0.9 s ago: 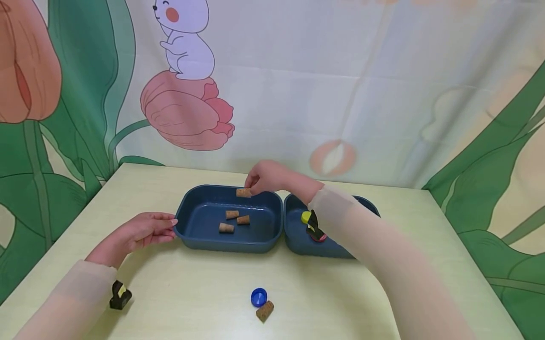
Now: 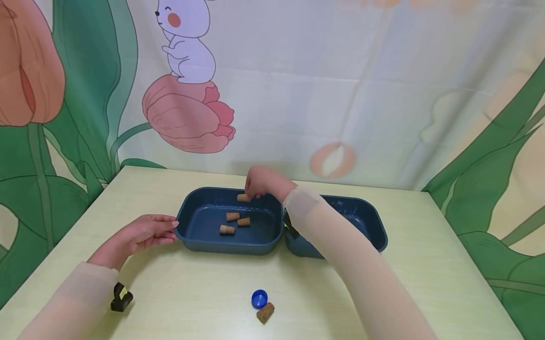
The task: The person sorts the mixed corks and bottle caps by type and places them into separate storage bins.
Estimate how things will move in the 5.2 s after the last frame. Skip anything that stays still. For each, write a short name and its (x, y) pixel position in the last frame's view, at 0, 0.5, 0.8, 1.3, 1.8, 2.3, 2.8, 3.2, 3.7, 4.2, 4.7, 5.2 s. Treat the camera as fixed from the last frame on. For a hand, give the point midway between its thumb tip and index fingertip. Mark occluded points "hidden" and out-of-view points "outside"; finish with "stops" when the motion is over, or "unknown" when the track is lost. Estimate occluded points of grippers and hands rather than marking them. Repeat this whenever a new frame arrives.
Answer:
small tan cork: (244, 197) (244, 206) (246, 211) (247, 214) (248, 214) (249, 210) stops
right hand: (245, 194) (248, 200) (248, 202) (247, 203) (248, 205) (251, 200) (258, 193) (269, 214) (276, 259) (270, 285) (266, 291) (265, 293)

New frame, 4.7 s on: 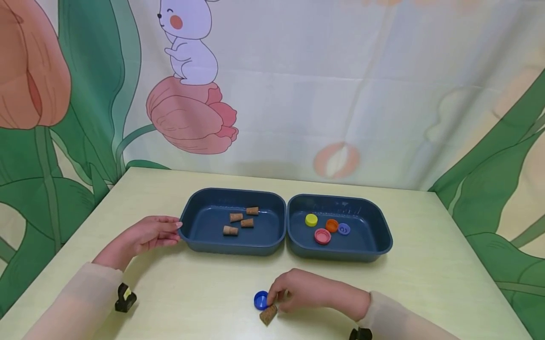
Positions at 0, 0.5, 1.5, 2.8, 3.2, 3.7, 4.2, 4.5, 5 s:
darker brown cork: (268, 314) (268, 315) (269, 310) (279, 240) (275, 220) (267, 201) (260, 193) (259, 190) (252, 195)
right hand: (269, 292) (269, 294) (269, 291) (278, 230) (273, 212) (268, 195) (261, 188) (259, 186) (253, 190)

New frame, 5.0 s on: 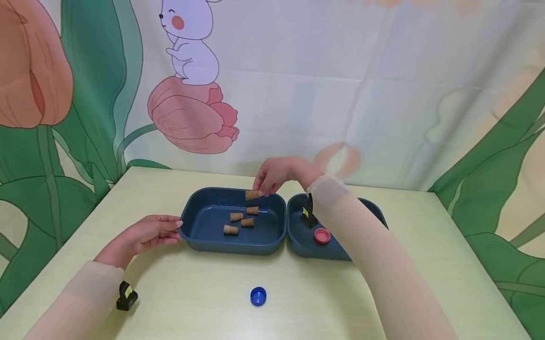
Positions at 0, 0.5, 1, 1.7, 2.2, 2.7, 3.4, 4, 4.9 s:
darker brown cork: (252, 195) (250, 212) (252, 222) (253, 231) stops
right hand: (253, 190) (250, 205) (251, 215) (254, 222) (253, 225) (252, 225) (255, 206) (258, 205) (260, 254)

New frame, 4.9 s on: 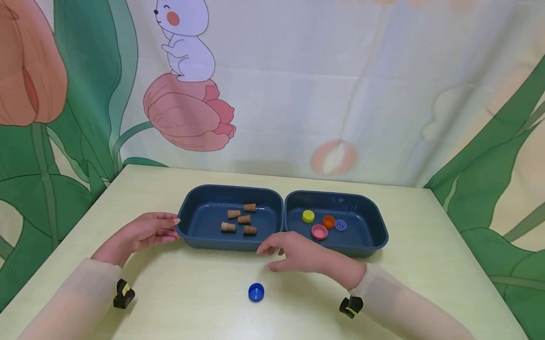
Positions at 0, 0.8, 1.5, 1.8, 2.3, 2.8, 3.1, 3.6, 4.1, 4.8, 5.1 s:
dark blue bottle cap: (256, 293) (256, 293) (263, 288) (275, 281) (305, 272) (337, 256) (344, 250) (359, 228) (363, 206) (351, 195) (345, 199)
right hand: (257, 251) (251, 279) (257, 276) (268, 269) (295, 262) (322, 250) (329, 244) (342, 224) (347, 204) (336, 195) (330, 197)

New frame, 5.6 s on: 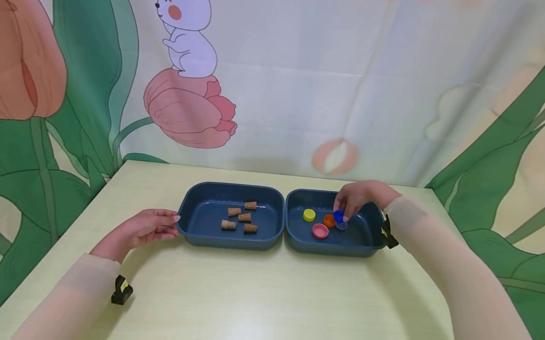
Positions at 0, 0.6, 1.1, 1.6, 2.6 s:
dark blue bottle cap: (340, 216) (337, 231) stops
right hand: (326, 212) (324, 224) (321, 222) (321, 223) (324, 201)

